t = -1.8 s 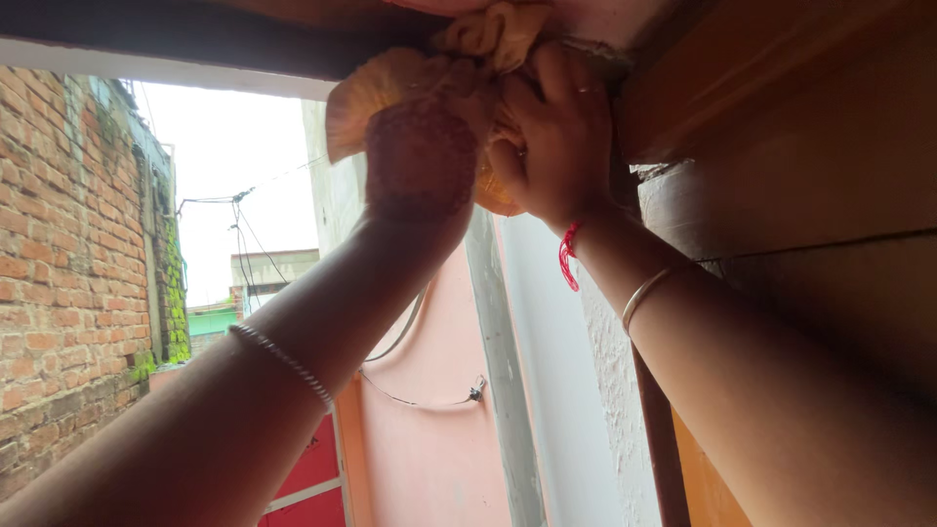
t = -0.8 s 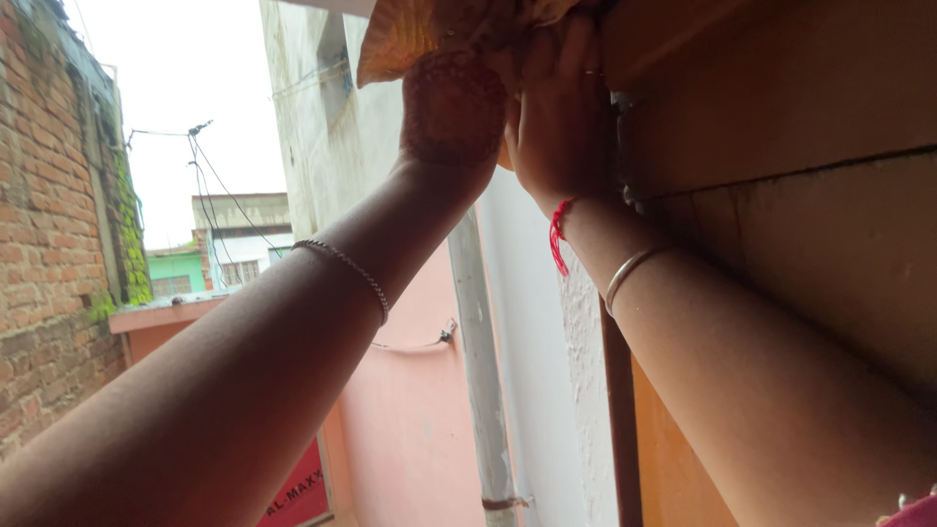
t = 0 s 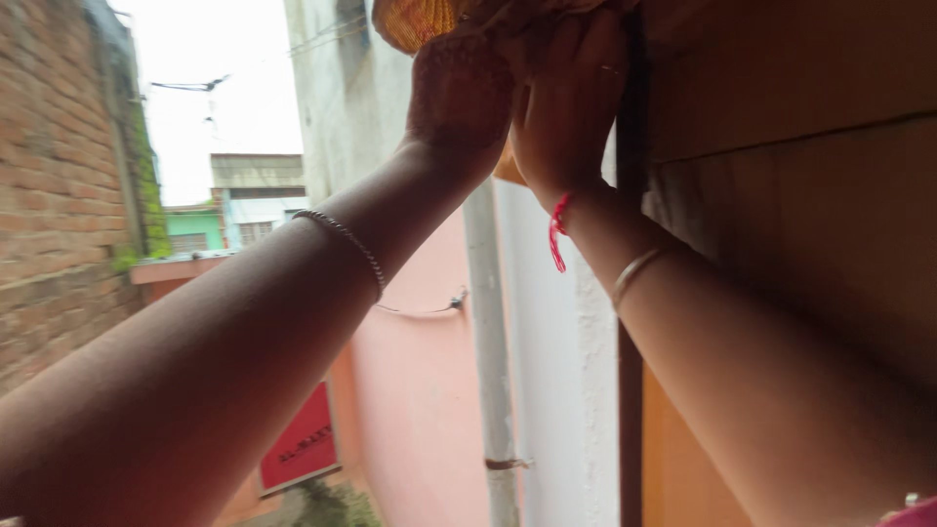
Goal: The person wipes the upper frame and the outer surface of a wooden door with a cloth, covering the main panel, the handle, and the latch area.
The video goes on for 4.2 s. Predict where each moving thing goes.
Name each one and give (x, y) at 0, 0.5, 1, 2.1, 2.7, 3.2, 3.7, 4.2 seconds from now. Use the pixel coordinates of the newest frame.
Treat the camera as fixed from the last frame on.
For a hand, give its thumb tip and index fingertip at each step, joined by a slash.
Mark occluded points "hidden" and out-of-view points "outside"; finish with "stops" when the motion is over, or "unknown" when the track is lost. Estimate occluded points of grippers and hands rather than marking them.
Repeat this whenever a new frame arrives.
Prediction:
orange-yellow cloth: (468, 18) outside outside hidden hidden hidden hidden hidden
left hand: (510, 56)/(534, 11) (241, 20)/outside outside unknown
right hand: (534, 77)/(557, 25) (348, 86)/outside outside unknown

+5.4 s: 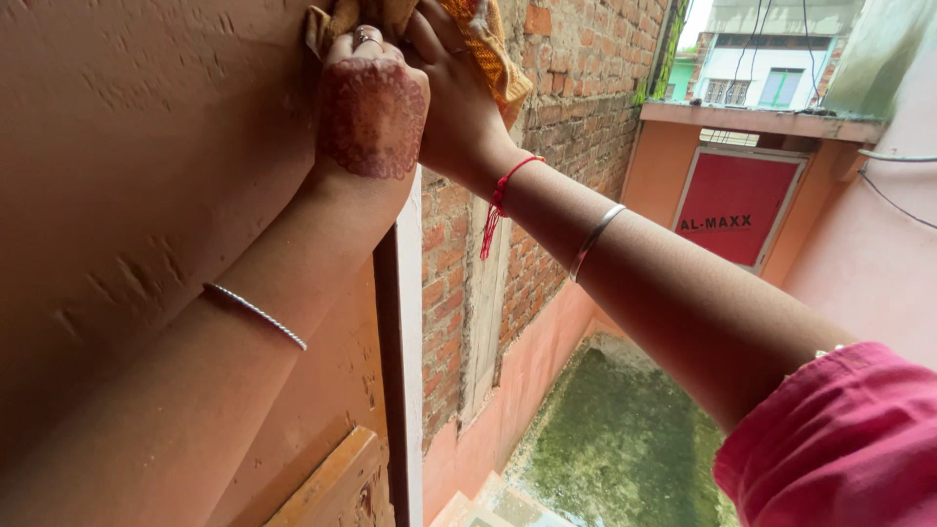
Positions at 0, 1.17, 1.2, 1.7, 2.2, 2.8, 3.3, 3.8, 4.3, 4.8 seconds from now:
orange-yellow cloth: (439, 22) (419, 230) (419, 238) (418, 318) (419, 404) (429, 467) outside outside outside outside
left hand: (385, 91)/(379, 83) (405, 304)/(400, 290) (405, 311)/(402, 297) (408, 383)/(406, 367) (412, 487)/(406, 458) outside outside outside outside outside
right hand: (375, 95)/(366, 37) (401, 294)/(388, 258) (403, 300)/(389, 264) (407, 382)/(390, 350) (415, 467)/(392, 435) outside/(406, 505) outside outside outside outside

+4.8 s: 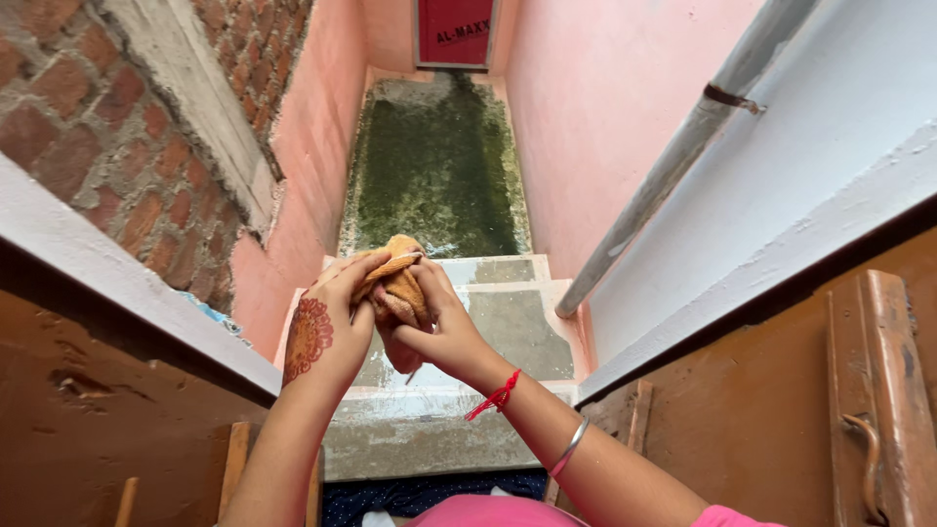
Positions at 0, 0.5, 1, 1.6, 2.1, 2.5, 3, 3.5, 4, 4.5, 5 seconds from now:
orange-yellow cloth: (400, 290) (455, 283) (548, 263) (809, 142) outside hidden hidden hidden hidden outside outside
left hand: (365, 295)/(385, 254) (427, 266)/(454, 234) (538, 246)/(541, 179) (750, 174)/(793, 71) outside unknown
right hand: (397, 327)/(396, 267) (448, 307)/(483, 230) (558, 264)/(565, 207) (844, 168)/(807, 126) outside unknown

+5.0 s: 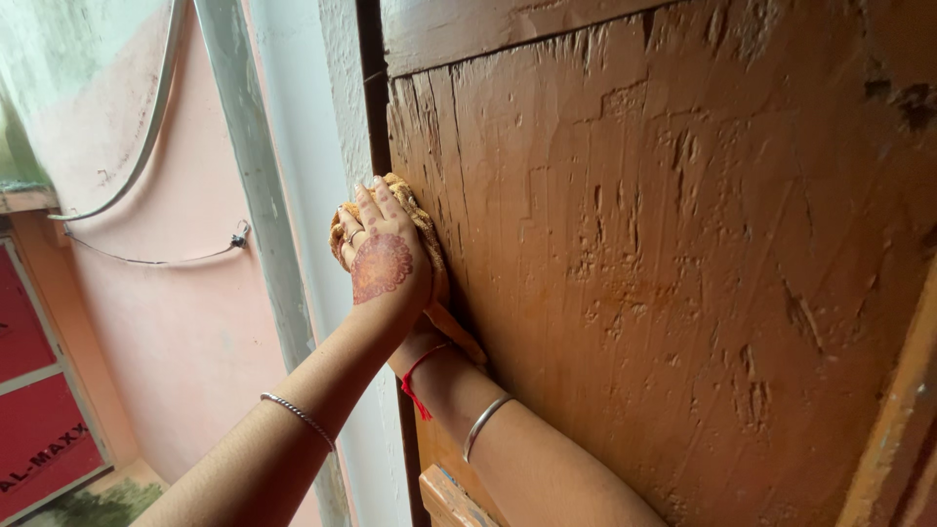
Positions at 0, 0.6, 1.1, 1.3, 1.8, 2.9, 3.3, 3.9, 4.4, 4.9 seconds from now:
orange-yellow cloth: (413, 231) (417, 278) (426, 301) (430, 313) (430, 340) (434, 390) (431, 404) (433, 423) (430, 433) (438, 454)
left hand: (413, 249)/(376, 195) (402, 286)/(377, 234) (411, 307)/(387, 259) (412, 308)/(391, 266) (409, 341)/(390, 292) (410, 390)/(390, 339) (410, 411)/(387, 353) (410, 431)/(388, 372) (411, 446)/(394, 386) (416, 447)/(396, 399)
right hand: (357, 299)/(353, 252) (366, 352)/(364, 306) (382, 382)/(380, 337) (387, 395)/(384, 349) (387, 420)/(383, 371) (389, 479)/(382, 423) (388, 500)/(380, 442) (389, 522)/(380, 461) unknown

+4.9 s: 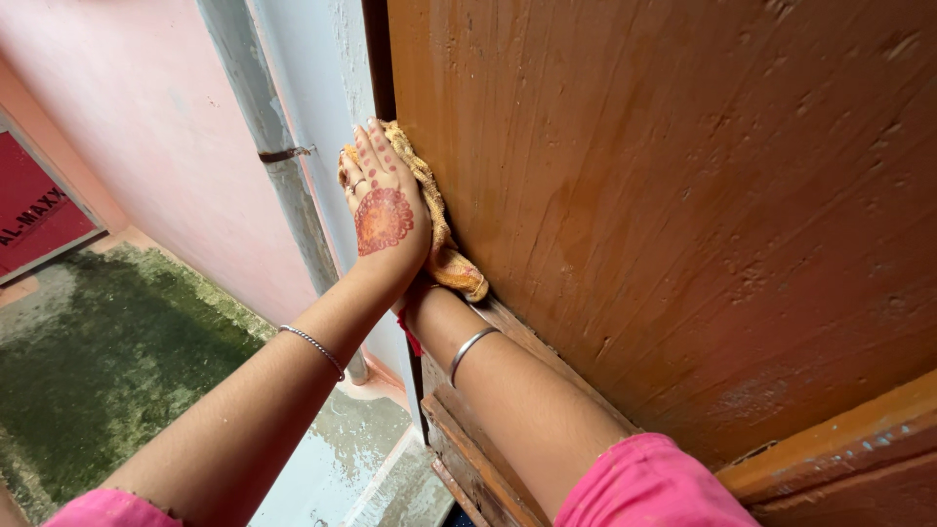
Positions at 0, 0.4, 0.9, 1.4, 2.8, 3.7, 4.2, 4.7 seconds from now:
orange-yellow cloth: (422, 190) (422, 195) (394, 204) (397, 220) (436, 295) (448, 397) (452, 416) (428, 422)
left hand: (397, 182)/(369, 123) (406, 182)/(371, 126) (342, 178)/(330, 170) (389, 186)/(375, 168) (421, 294)/(412, 276) (438, 358)/(426, 344) (433, 383)/(422, 371) (378, 411)/(367, 392)

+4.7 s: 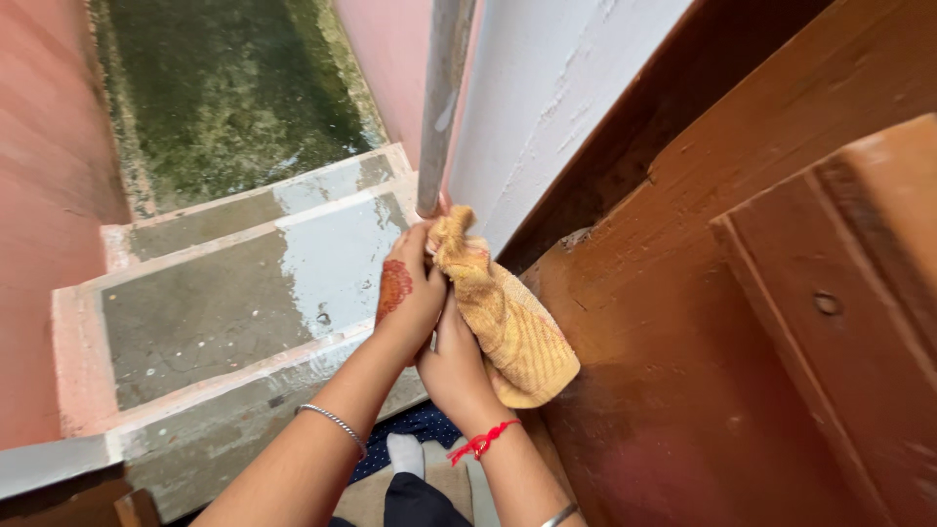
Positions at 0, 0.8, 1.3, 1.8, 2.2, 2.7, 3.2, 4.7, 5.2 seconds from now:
orange-yellow cloth: (498, 310) (152, 216) outside hidden hidden hidden hidden hidden hidden
left hand: (441, 258)/(438, 226) (87, 279)/(20, 214) unknown
right hand: (411, 329)/(437, 273) (149, 272)/(175, 225) outside unknown

